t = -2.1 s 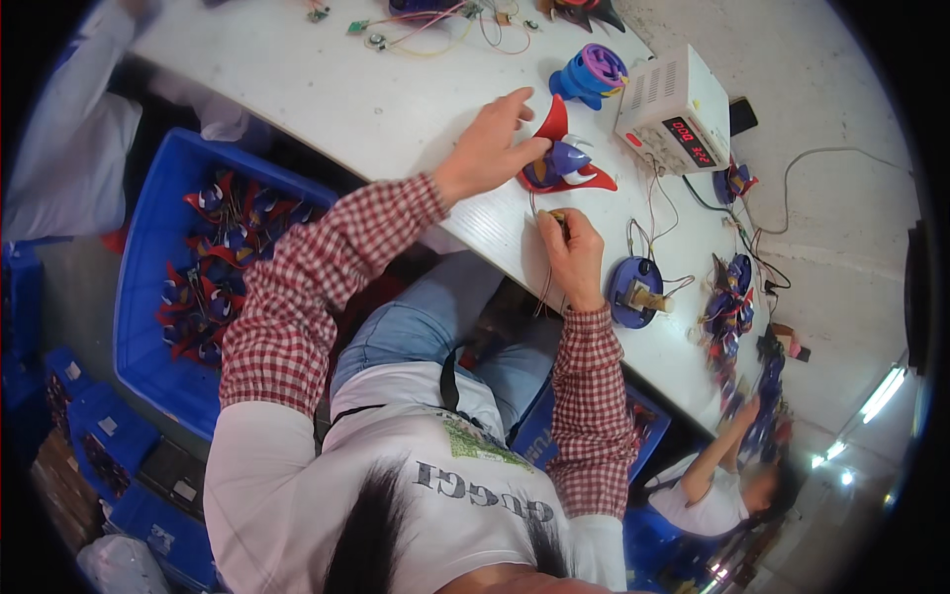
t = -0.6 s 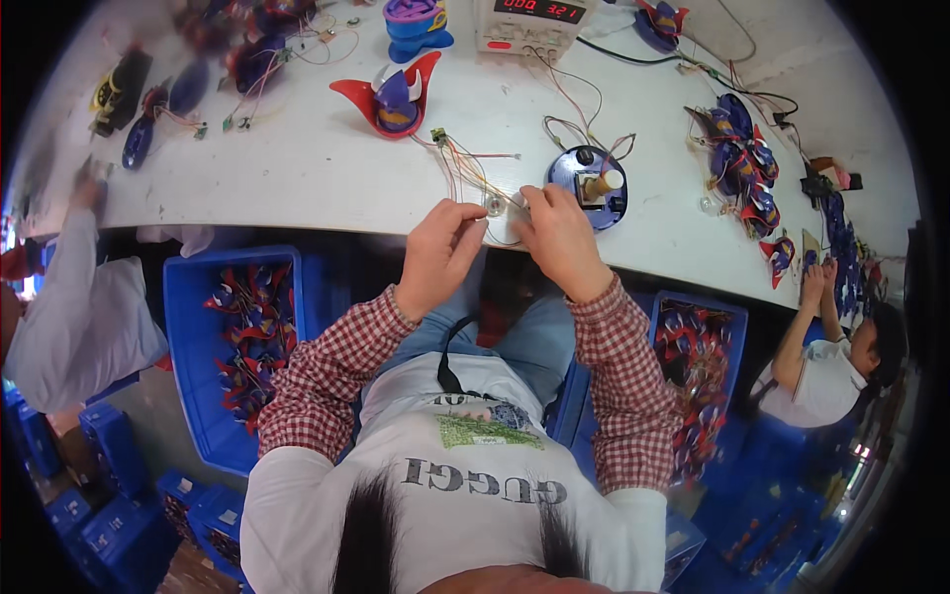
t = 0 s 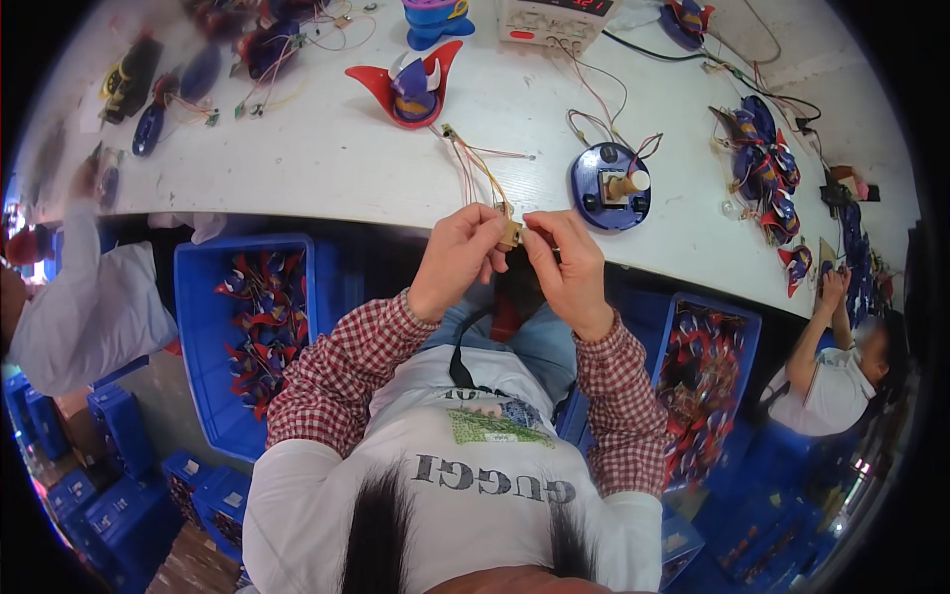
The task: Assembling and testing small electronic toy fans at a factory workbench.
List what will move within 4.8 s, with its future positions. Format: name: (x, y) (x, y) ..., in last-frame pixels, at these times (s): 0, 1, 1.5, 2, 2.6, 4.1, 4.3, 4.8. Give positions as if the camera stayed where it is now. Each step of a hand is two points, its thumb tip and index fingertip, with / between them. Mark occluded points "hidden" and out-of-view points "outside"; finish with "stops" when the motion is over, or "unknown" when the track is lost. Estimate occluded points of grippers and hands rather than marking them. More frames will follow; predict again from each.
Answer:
left hand: (499, 223)/(506, 230) (486, 234)/(488, 237) (474, 234)/(476, 237) (433, 146)/(432, 126) (451, 147)/(451, 141) (458, 153)/(455, 148) stops
right hand: (527, 242)/(527, 224) (503, 249)/(500, 237) (515, 217)/(516, 201) (498, 209)/(502, 204) (505, 208)/(508, 205) (519, 199)/(522, 188) stops

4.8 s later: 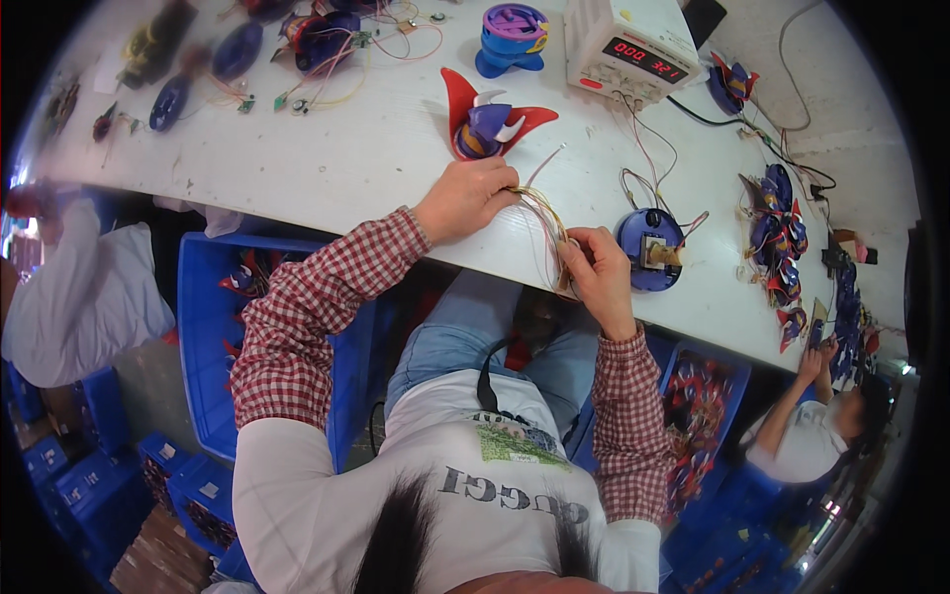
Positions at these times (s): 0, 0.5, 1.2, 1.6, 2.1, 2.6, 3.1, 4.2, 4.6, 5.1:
round purple toy base: (650, 249) (650, 249) (650, 249) (650, 249) (650, 249) (650, 249) (640, 246) (637, 218) (632, 245) (639, 247)
battery test plug with leads: (662, 254) (662, 254) (662, 254) (662, 254) (662, 254) (662, 254) (662, 240) (711, 281) stops
left hand: (516, 196)/(513, 188) (519, 194)/(517, 185) (503, 194)/(515, 167) (503, 219)/(511, 204) (505, 241)/(508, 236) (516, 228)/(523, 206) (627, 278)/(653, 204) (633, 251)/(639, 188) (583, 268)/(608, 221) (515, 143)/(474, 120)
right hand: (566, 249)/(568, 239) (565, 247)/(568, 235) (523, 197)/(528, 182) (533, 188)/(536, 183) (532, 188)/(537, 185) (604, 255)/(607, 222) (646, 241)/(656, 231) (731, 276)/(749, 273) (644, 248)/(656, 223) (562, 199)/(561, 195)

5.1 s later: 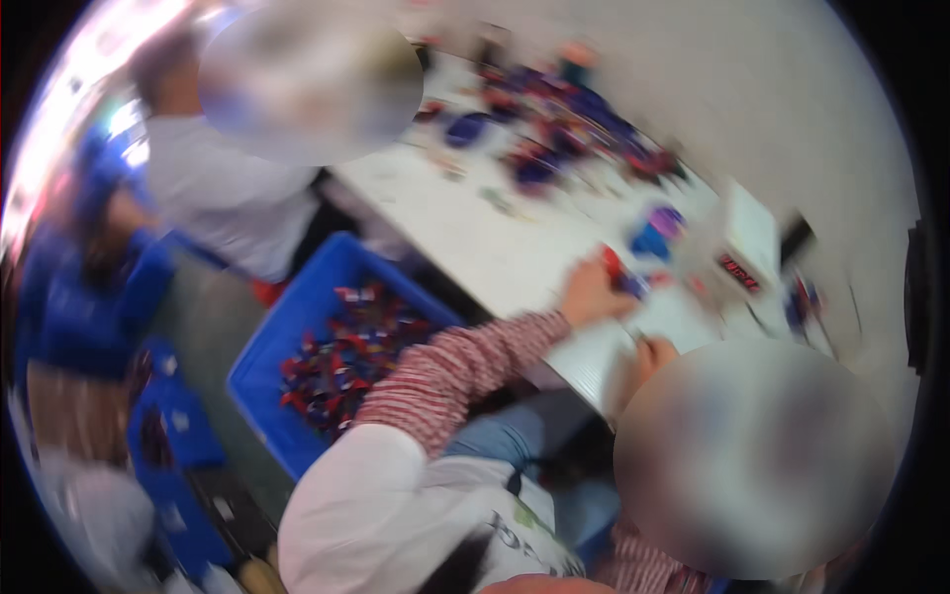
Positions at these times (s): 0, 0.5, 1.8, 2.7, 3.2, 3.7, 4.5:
purple and red horned toy head with wiring: (626, 279) (642, 295) (562, 309) (741, 411) (698, 333) (704, 331) (731, 478)
round purple toy base: (682, 399) (686, 402) (580, 331) (745, 440) (712, 363) (717, 360) (717, 516)
left hand: (626, 299)/(607, 272) (632, 311)/(620, 279) (549, 336)/(558, 296) (719, 427)/(723, 411) (694, 360)/(685, 355) (697, 344)/(689, 346) (711, 469)/(709, 478)
right hand: (643, 348)/(642, 347) (644, 350)/(643, 353) (619, 401)/(638, 382) (761, 460)/(759, 455) (765, 314)/(791, 301) (783, 323)/(795, 306) unknown

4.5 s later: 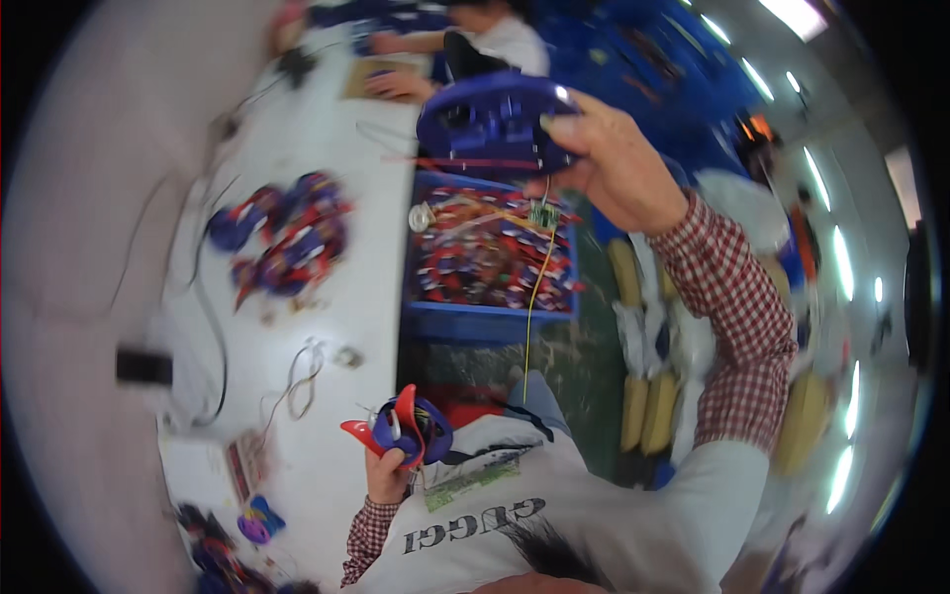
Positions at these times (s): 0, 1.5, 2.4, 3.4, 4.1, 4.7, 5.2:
purple and red horned toy head with wiring: (392, 429) (700, 544) outside hidden outside hidden hidden
round purple toy base: (426, 432) (687, 547) outside hidden outside outside outside
purple and red horned toy with base: (497, 126) (653, 561) outside outside outside outside outside
left hand: (398, 454)/(390, 414) (694, 533)/(691, 539) outside unknown
right hand: (548, 128)/(515, 98) (647, 565)/(641, 563) outside outside outside outside outside

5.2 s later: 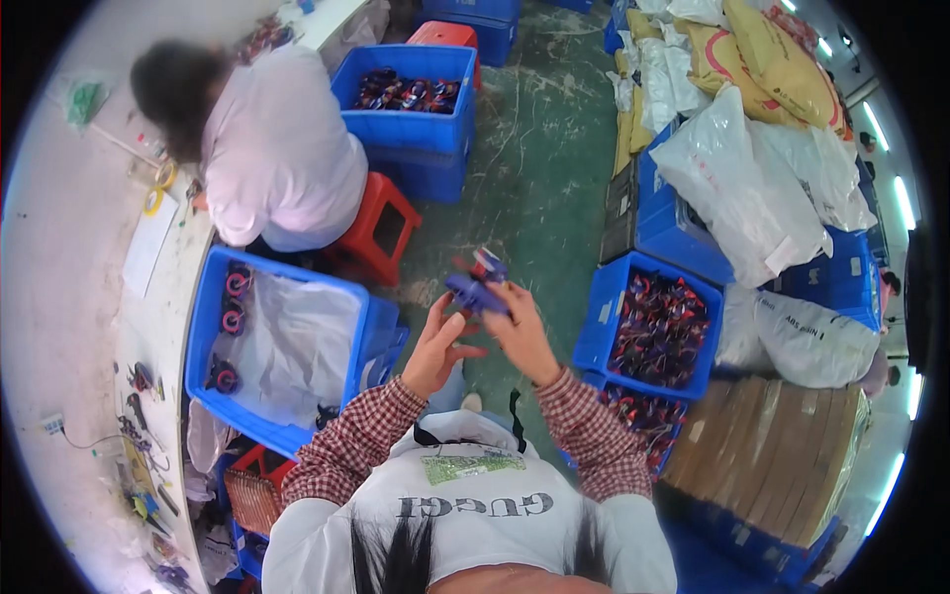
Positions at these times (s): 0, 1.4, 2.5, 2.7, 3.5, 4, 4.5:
purple and red horned toy with base: (479, 288) outside outside outside outside outside (736, 11)
left hand: (457, 316)/(464, 299) outside outside outside outside outside (734, 7)/(738, 11)
right hand: (485, 317)/(490, 283) outside outside outside outside outside (735, 11)/(740, 16)

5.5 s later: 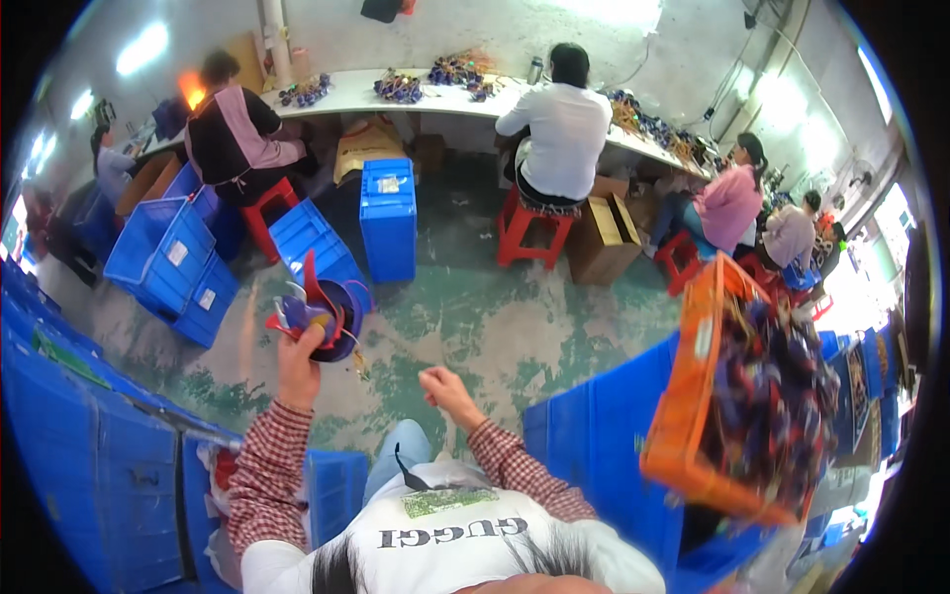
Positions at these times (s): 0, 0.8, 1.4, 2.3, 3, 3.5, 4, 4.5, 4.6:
purple and red horned toy with base: (318, 318) (418, 47) (482, 18) (510, 82) (507, 91) hidden hidden hidden hidden
left hand: (316, 333)/(311, 308) (420, 47)/(417, 46) (486, 18)/(482, 18) (513, 81)/(512, 83) (500, 84)/(495, 82) (510, 136)/(505, 134) (533, 228)/(531, 228) (501, 437)/(498, 437) (488, 482)/(485, 481)
right hand: (424, 378)/(422, 380) (522, 336)/(526, 349) (532, 259)/(529, 271) (494, 200)/(489, 209) (458, 211)/(450, 220) (439, 248)/(433, 251) (433, 321)/(432, 316) (383, 411)/(384, 404) (378, 442)/(380, 436)

